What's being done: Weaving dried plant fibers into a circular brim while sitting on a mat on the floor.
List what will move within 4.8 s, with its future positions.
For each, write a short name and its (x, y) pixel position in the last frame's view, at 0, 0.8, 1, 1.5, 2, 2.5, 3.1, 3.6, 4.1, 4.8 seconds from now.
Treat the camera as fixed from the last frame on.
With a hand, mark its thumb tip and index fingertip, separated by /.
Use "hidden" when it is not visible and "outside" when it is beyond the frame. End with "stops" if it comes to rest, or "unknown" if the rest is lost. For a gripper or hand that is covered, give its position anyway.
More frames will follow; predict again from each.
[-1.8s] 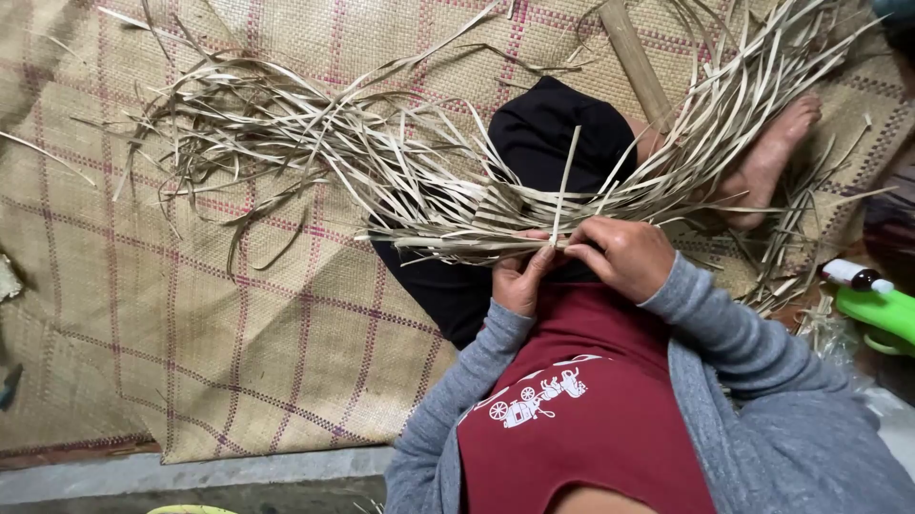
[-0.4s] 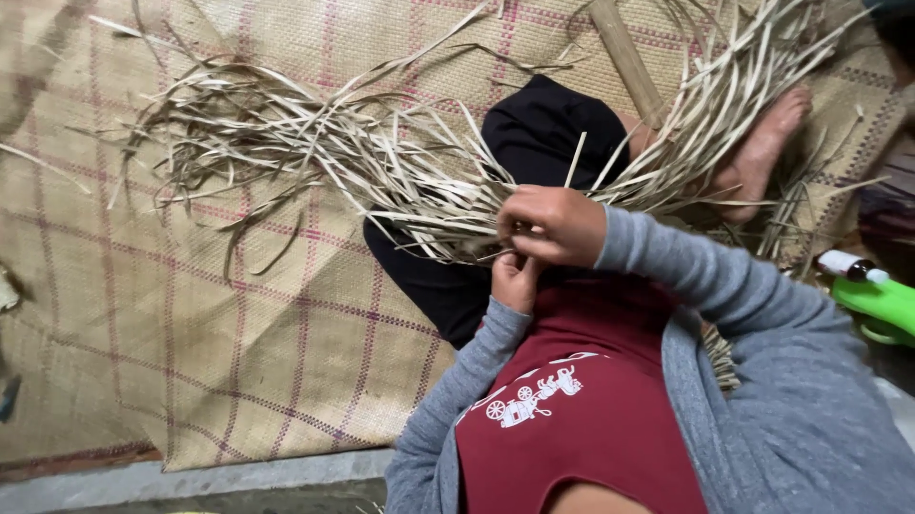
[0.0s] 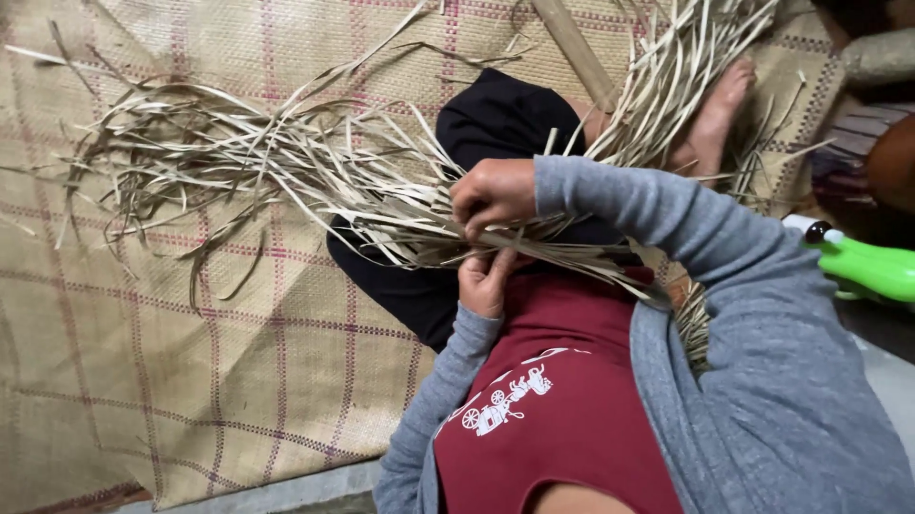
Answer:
partly woven fiber piece with long loose strands: (457, 228) (462, 229) (462, 229) (459, 213) (458, 214) (448, 222) (450, 240) (446, 242) (465, 246) (476, 209)
tied bundle of dried fiber strips: (515, 246) (516, 249) (519, 250) (502, 242) (517, 214) (525, 201) (528, 207) (522, 198) (882, 134) (800, 188)
left hand: (512, 250)/(513, 250) (516, 248)/(514, 263) (523, 248)/(519, 266) (499, 250)/(499, 232) (511, 222)/(506, 208) (521, 214)/(519, 201) (527, 215)/(521, 202) (523, 215)/(522, 189) (551, 242)/(557, 220) (446, 243)/(451, 228)
right hand: (467, 238)/(476, 225) (436, 236)/(442, 226) (428, 238)/(434, 227) (508, 152)/(496, 142) (548, 247)/(538, 200) (557, 226)/(556, 196) (555, 230)/(555, 208) (575, 208)/(582, 194) (835, 192)/(851, 193) (790, 109)/(790, 112)

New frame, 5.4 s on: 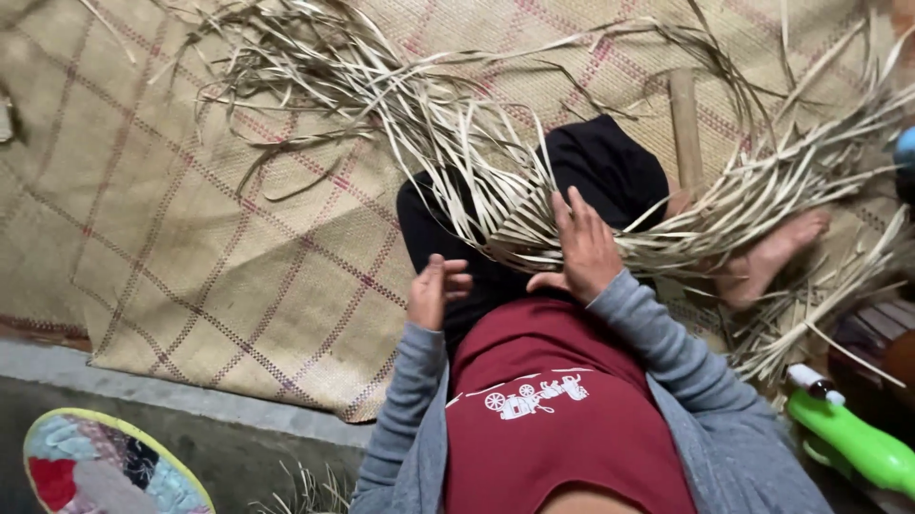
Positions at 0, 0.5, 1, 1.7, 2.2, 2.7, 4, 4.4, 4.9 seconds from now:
partly woven fiber piece with long loose strands: (526, 233) (509, 259) (501, 272) (537, 280) (538, 288) (523, 252) stops
single long dried fiber strip: hidden hidden hidden (537, 87) (542, 79) (588, 73) (561, 146) (576, 113) (590, 193)
single long dried fiber strip: hidden hidden hidden hidden (555, 75) (583, 68) (573, 136) (592, 102) (607, 179)
left hand: (433, 256)/(461, 264) (492, 215)/(494, 226) (499, 231)/(500, 225) (326, 191)/(333, 198) (431, 92)/(420, 81) (452, 104)/(441, 108) (354, 198)/(357, 191) (407, 208)/(407, 199) (494, 219)/(491, 207)
right hand: (524, 284)/(554, 195) (549, 298)/(519, 234) (524, 280)/(504, 257) (560, 306)/(577, 235) (569, 292)/(562, 271) (554, 219)/(545, 218) (809, 74)/(797, 70) (756, 89)/(737, 88) (511, 212)/(511, 203)

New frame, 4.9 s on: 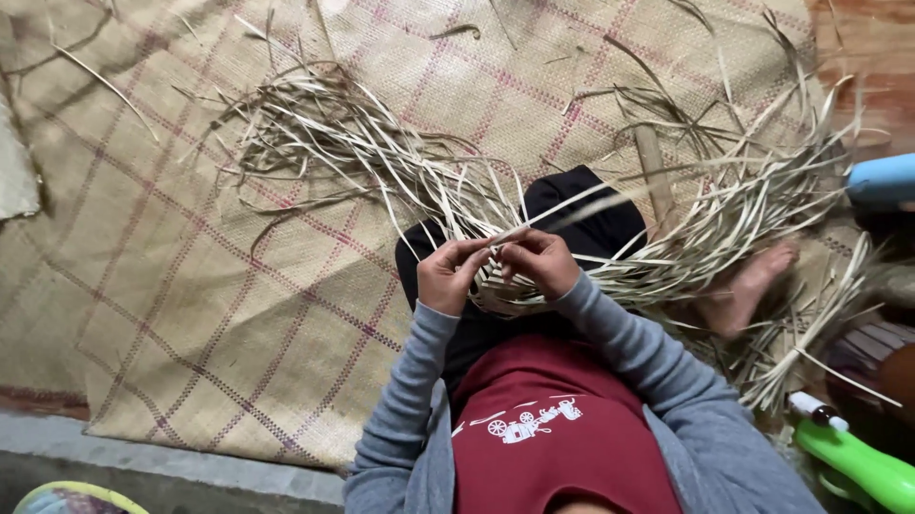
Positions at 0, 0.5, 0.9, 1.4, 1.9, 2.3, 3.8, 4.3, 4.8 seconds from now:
single long dried fiber strip: (572, 218) (578, 215) (577, 207) (591, 220) (595, 213) (571, 222) (514, 237) (495, 247) (517, 236)
single long dried fiber strip: (586, 211) (590, 209) (587, 206) (599, 210) (601, 213) (565, 215) (510, 231) (492, 241) (507, 251)
left hand: (488, 253)/(484, 242) (468, 235)/(470, 240) (447, 230)/(447, 241) (514, 254)/(518, 262) (481, 259)/(487, 274) (429, 256)/(438, 273) unknown
right hand: (502, 248)/(501, 240) (523, 220)/(513, 230) (557, 200)/(549, 210) (529, 253)/(508, 255) (561, 215)/(548, 217) (582, 207)/(571, 204) (637, 192)/(629, 188) (668, 189)/(660, 184) (689, 188)/(680, 184)

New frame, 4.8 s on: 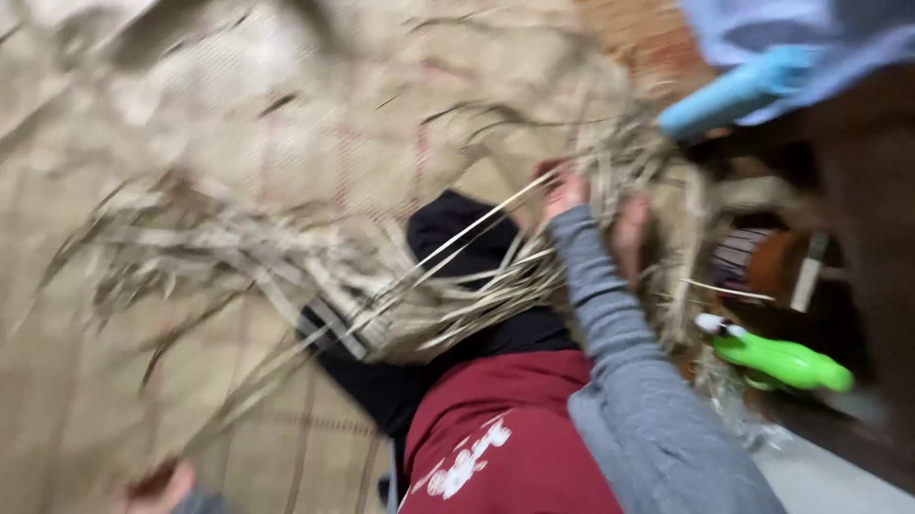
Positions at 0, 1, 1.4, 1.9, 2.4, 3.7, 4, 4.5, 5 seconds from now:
single long dried fiber strip: (415, 271) (377, 240) (385, 251) (399, 263) (458, 284) (408, 266) (413, 259) (399, 304) (451, 261)
single long dried fiber strip: (422, 278) (433, 195) (458, 164) stops
left hand: (102, 469)/(112, 484) (278, 377)/(273, 373) (331, 338)/(330, 336) (345, 343)/(357, 357) (382, 339)/(380, 341) (201, 418)/(203, 418) (195, 420)/(197, 425) (380, 339)/(379, 340) (409, 349)/(403, 350)
right hand: (568, 160)/(559, 158) (467, 187)/(490, 165) (366, 333)/(365, 332) (389, 309)/(396, 317) (384, 336)/(395, 333) (549, 166)/(557, 167) (594, 132)/(601, 132) (405, 297)/(398, 286) (408, 353)/(414, 340)

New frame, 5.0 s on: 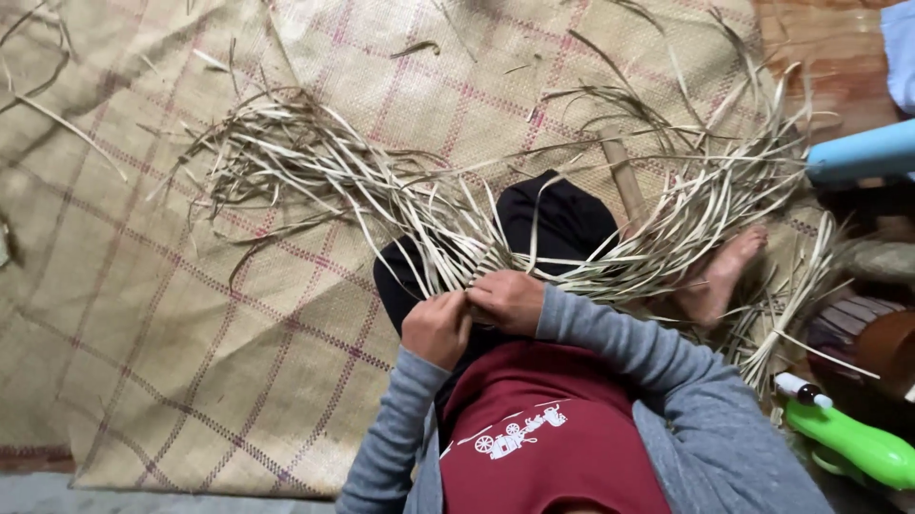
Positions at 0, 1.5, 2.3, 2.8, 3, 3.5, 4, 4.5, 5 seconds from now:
single long dried fiber strip: (535, 236) (563, 270) (487, 287) (472, 276) (450, 277) (428, 284) (445, 257) (378, 231) (460, 304)
left hand: (471, 308)/(465, 306) (465, 320)/(460, 326) (300, 351)/(306, 355) (194, 376)/(192, 385) (179, 379)/(182, 386) (153, 410)/(160, 413) (201, 407)/(210, 410) (290, 415)/(289, 418) (375, 384)/(375, 392)
right hand: (470, 310)/(476, 301) (476, 324)/(472, 330) (571, 263)/(572, 269) (613, 230)/(610, 238) (631, 213)/(630, 216) (672, 175)/(677, 186) (677, 118)/(677, 123) (475, 212)/(466, 209) (398, 386)/(400, 399)

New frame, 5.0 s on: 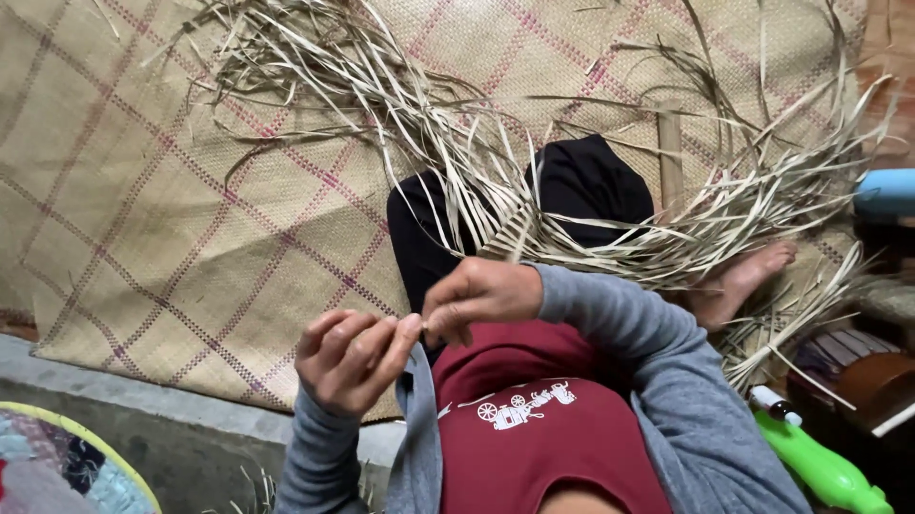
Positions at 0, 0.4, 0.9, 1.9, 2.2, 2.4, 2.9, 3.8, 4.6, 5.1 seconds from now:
partly woven fiber piece with long loose strands: (518, 240) (518, 240) (518, 240) (515, 256) (516, 255) (513, 252) (501, 249) (503, 261) (504, 251) (506, 251)
single long dried fiber strip: (518, 250) (453, 254) (488, 232) (516, 213) (517, 214) (508, 209) (558, 154) (542, 182) (543, 193) (553, 201)
left hand: (407, 314)/(409, 323) (183, 333)/(184, 341) (237, 332)/(227, 309) (484, 246)/(469, 250) (484, 244)/(474, 251) (481, 246)/(468, 259) (466, 253)/(464, 250) (479, 251)/(476, 259) (483, 247)/(483, 252) (487, 248)/(485, 253)
right hand: (435, 322)/(430, 335) (506, 236)/(505, 240) (514, 222)/(517, 219) (505, 219)/(512, 215) (503, 219)/(512, 215) (522, 195)/(533, 189) (654, 46)/(674, 50) (476, 233)/(485, 230) (491, 262)/(497, 259) (492, 271)/(498, 268)

